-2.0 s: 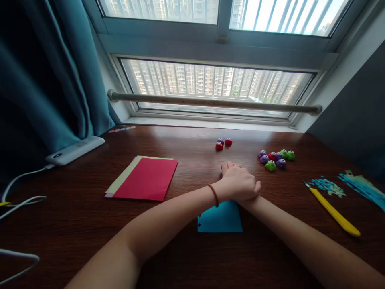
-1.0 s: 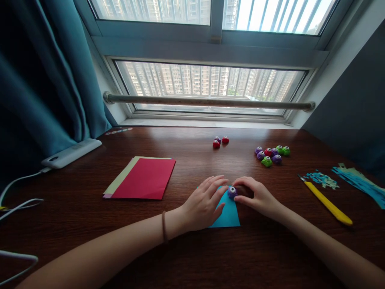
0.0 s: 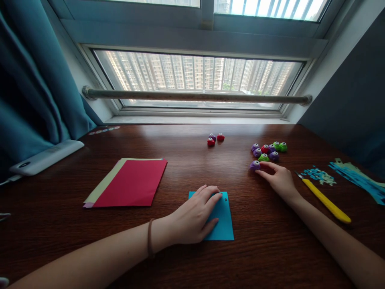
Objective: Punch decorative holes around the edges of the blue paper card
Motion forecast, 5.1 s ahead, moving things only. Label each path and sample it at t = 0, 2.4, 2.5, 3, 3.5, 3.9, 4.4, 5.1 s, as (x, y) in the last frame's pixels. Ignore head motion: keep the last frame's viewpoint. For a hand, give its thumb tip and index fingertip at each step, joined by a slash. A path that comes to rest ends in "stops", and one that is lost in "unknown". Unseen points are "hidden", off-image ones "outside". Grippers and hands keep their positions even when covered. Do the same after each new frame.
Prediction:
blue paper card: (214, 215) (214, 212) (215, 211) (219, 206) (219, 204) (215, 205) stops
red craft punch: (211, 142) (211, 142) (211, 142) (209, 143) (219, 160) (237, 184) (233, 191) (230, 194)
left hand: (216, 221)/(225, 196) (216, 221)/(224, 203) (217, 224)/(222, 210) (217, 220)/(221, 198) (220, 222)/(215, 191) (220, 217)/(215, 191) (217, 214)/(211, 186) (217, 214)/(211, 186)
right hand: (256, 171)/(257, 164) (310, 150)/(305, 153) (297, 151)/(292, 153) (214, 149)/(209, 139) (220, 162)/(220, 152) (235, 191)/(236, 182) (234, 197)/(234, 190) (233, 200)/(231, 193)

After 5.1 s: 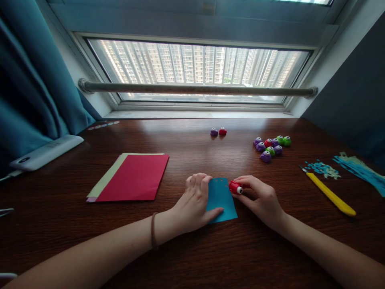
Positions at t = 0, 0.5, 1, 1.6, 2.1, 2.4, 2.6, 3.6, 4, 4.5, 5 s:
red craft punch: (235, 188) (233, 190) (230, 193) (226, 191) (228, 192) (231, 193) stops
left hand: (221, 208)/(215, 180) (221, 207)/(215, 180) (222, 209)/(215, 180) (225, 210)/(218, 181) (225, 209)/(220, 181) (231, 216)/(236, 187) (233, 216)/(239, 189) (232, 221)/(235, 186) (235, 219)/(235, 191) (235, 220)/(236, 191) (231, 216)/(234, 191)
right hand: (237, 193)/(236, 186) (237, 193)/(233, 187) (235, 197)/(229, 188) (233, 195)/(227, 187) (233, 195)/(228, 186) (234, 196)/(230, 188) (234, 195)/(230, 189) (234, 202)/(229, 192) (237, 179)/(229, 179) (229, 161)/(225, 150) (227, 164)/(222, 158)

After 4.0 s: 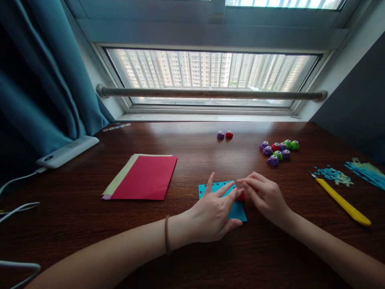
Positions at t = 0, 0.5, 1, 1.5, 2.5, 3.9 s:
red craft punch: (241, 196) (239, 197) (239, 197) (238, 198) (280, 155) (284, 159)
left hand: (243, 221)/(243, 193) (243, 222)/(243, 194) (239, 218)/(242, 193) (236, 217)/(242, 193) (228, 218)/(235, 186) unknown
right hand: (245, 181)/(237, 181) (236, 164)/(232, 153) (234, 167)/(229, 160) (234, 164)/(228, 159) (277, 156)/(281, 152) (238, 195)/(237, 194)

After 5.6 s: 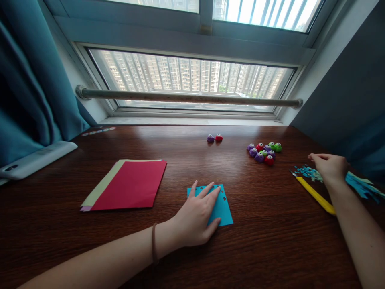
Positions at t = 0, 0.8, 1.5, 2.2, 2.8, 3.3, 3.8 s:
red craft punch: (218, 139) (218, 139) (232, 178) (234, 194) (231, 199) (229, 200) (227, 202)

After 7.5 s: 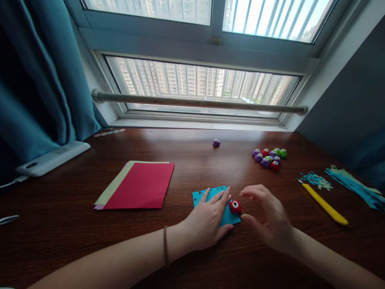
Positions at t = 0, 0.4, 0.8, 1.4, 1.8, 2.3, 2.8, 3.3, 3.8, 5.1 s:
blue paper card: (215, 207) (218, 206) (224, 206) (218, 200) (217, 199) (216, 197) (216, 195) (215, 196) (215, 196) (218, 194)
red craft punch: (235, 207) (238, 203) (242, 196) (247, 186) (256, 171) (267, 166) stops
left hand: (230, 227)/(234, 194) (229, 226)/(234, 193) (231, 230)/(237, 200) (222, 212)/(230, 206) (222, 212)/(228, 208) (227, 215)/(228, 206) (228, 217)/(229, 203) (230, 220)/(234, 199) (231, 222)/(236, 203) (229, 220)/(230, 200)
right hand: (242, 213)/(240, 193) (244, 206)/(238, 201) (246, 200)/(242, 195) (251, 189)/(248, 184) (257, 173)/(257, 168) (266, 166)/(269, 164) (243, 194)/(241, 192) (241, 196)/(244, 197) (298, 158)/(301, 158) (292, 158)/(292, 163)

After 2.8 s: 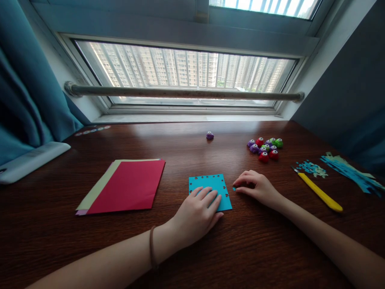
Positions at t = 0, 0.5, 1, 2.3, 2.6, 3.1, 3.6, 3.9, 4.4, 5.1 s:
purple craft punch: (209, 136) (209, 136) (209, 136) (209, 136) (209, 136) (209, 136) (209, 136) (209, 136) (227, 161) (239, 187)
right hand: (237, 189)/(236, 186) (236, 190)/(239, 192) (294, 148)/(297, 147) (287, 149)/(288, 153) (255, 167)/(260, 173) (254, 168)/(258, 173) (227, 152)/(225, 144) (207, 137)/(207, 130) (225, 165)/(227, 157) (238, 196)/(240, 186)

